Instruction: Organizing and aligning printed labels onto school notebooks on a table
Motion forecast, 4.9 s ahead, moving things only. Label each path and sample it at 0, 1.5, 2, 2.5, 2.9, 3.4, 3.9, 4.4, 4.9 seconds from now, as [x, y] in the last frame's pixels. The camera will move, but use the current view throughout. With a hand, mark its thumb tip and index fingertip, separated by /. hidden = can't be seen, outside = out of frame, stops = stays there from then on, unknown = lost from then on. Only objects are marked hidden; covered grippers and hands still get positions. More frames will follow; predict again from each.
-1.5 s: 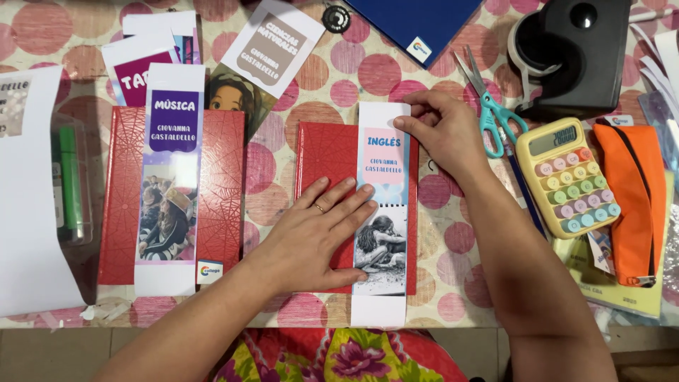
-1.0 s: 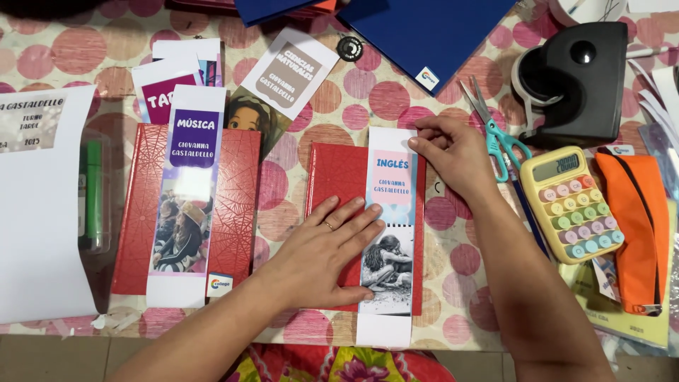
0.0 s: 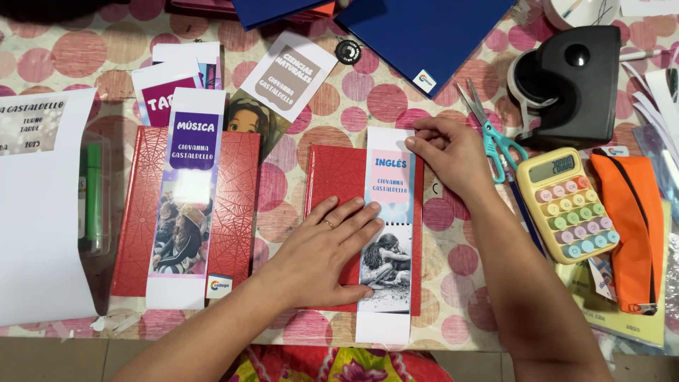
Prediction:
INGLÉS printed label strip: [388, 235] [374, 253] [374, 250] [374, 251] [374, 251] [372, 251] [377, 262] [391, 261] [404, 275]
left hand: [370, 293]/[382, 223] [387, 165]/[388, 158] [385, 166]/[389, 159] [383, 167]/[385, 159] [384, 168]/[385, 159] [387, 169]/[391, 158] [398, 182]/[398, 128] [397, 176]/[403, 155] [387, 179]/[410, 169]
right hand: [407, 142]/[409, 127] [401, 156]/[402, 144] [402, 152]/[409, 136] [397, 154]/[404, 140] [399, 153]/[405, 140] [396, 156]/[409, 146] [408, 177]/[409, 168] [429, 173]/[423, 173] [444, 173]/[452, 171]

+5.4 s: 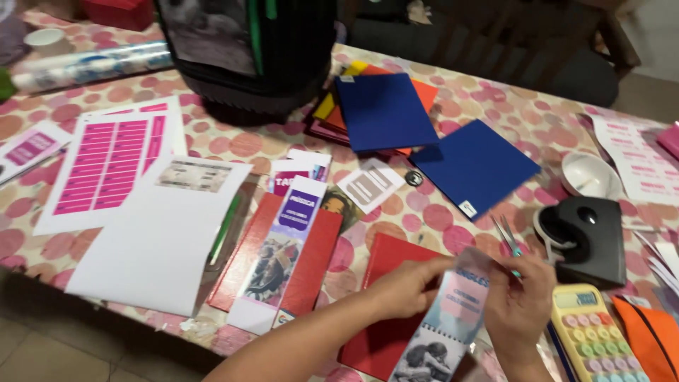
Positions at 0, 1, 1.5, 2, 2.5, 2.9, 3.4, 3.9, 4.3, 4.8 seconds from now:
INGLÉS printed label strip: [440, 334] [440, 340] [446, 330] [509, 350] [515, 362] outside outside outside [447, 368] [459, 355]
red notebook: [393, 310] [393, 310] [393, 310] [402, 318] [427, 351] stops
left hand: [445, 291]/[461, 262] [458, 298]/[453, 296] [451, 283]/[445, 285] [389, 300]/[399, 258] [389, 375]/[369, 319] [407, 348]/[410, 301] [406, 350]/[404, 342] [400, 350]/[397, 331] [392, 300]/[389, 291] [394, 299]/[387, 290]
right hand: [503, 266]/[503, 261] [483, 264]/[491, 258] [470, 284]/[472, 280] [507, 292]/[510, 287] [495, 312]/[496, 301] [456, 381]/[449, 361] outside outside outside outside

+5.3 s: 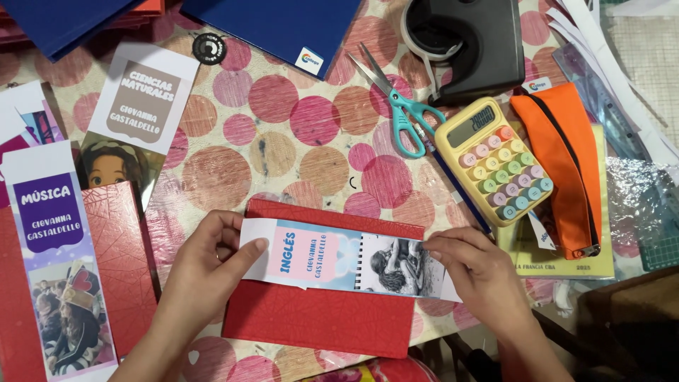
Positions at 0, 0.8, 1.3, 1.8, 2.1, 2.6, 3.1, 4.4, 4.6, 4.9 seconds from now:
INGLÉS printed label strip: [359, 261] [355, 260] [345, 261] [340, 248] [344, 249] [341, 253] [336, 250] [315, 239] stops
left hand: [261, 243]/[249, 233] [253, 238]/[228, 221] [252, 242]/[229, 219] [247, 238]/[222, 218] [248, 239]/[223, 220] [243, 243]/[210, 225] [241, 239]/[211, 221] [228, 232]/[210, 212] [225, 232]/[208, 210] [225, 231]/[205, 210]
right hand: [441, 255]/[426, 246] [438, 259]/[425, 244] [313, 328]/[298, 248] [295, 285]/[279, 242] [291, 284]/[280, 241] [289, 274]/[278, 236] [290, 273]/[278, 235] [289, 268]/[267, 233] stops

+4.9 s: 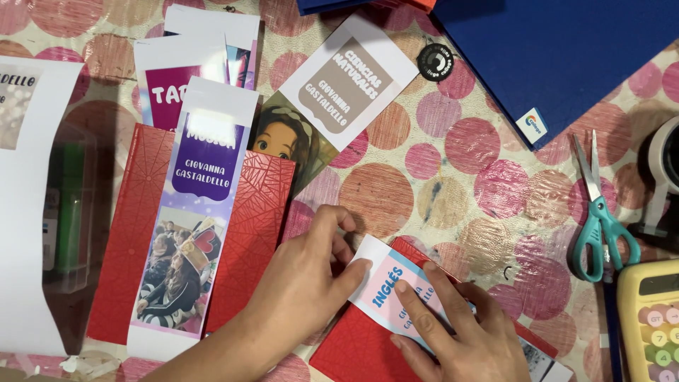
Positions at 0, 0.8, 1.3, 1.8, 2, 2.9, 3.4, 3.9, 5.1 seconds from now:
INGLÉS printed label strip: [458, 324] [454, 324] [440, 326] [445, 324] [443, 325] [422, 318] [416, 323] [419, 321] [431, 327]
right hand: [397, 328]/[401, 287] [397, 327]/[400, 286] [399, 327]/[401, 285] [401, 327]/[401, 284] [381, 335]/[399, 287] [367, 340]/[381, 281] [380, 331]/[372, 281] [389, 333]/[371, 287] [427, 345]/[428, 268]

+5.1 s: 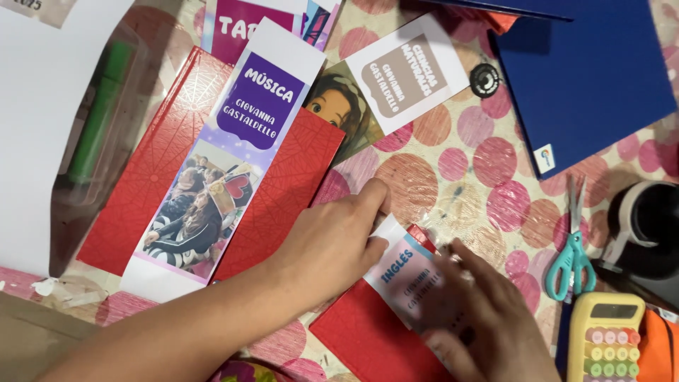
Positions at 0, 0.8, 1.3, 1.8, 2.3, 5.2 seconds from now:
INGLÉS printed label strip: [440, 313] [432, 314] outside [395, 347] [393, 353] [399, 354]
red notebook: [408, 331] [401, 339] [367, 342] [352, 348] [365, 340] [366, 337]
left hand: [378, 243]/[379, 212] [349, 331]/[341, 278] [368, 296]/[383, 233] outside outside [380, 322]/[411, 297]
right hand: [423, 332]/[441, 262] outside/[487, 350] outside outside outside unknown

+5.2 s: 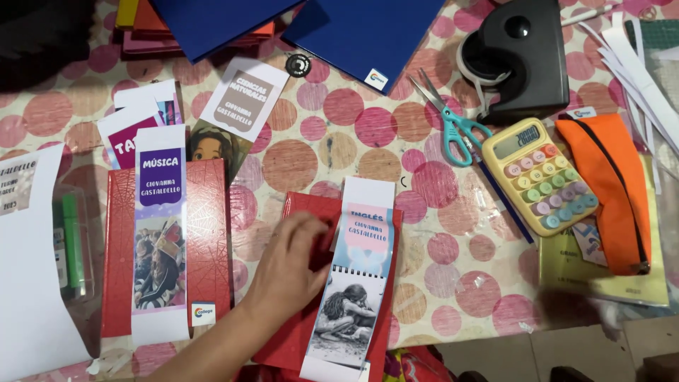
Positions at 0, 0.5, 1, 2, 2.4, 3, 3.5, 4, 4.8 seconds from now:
left hand: [328, 263]/[325, 228] [345, 256]/[369, 242] stops

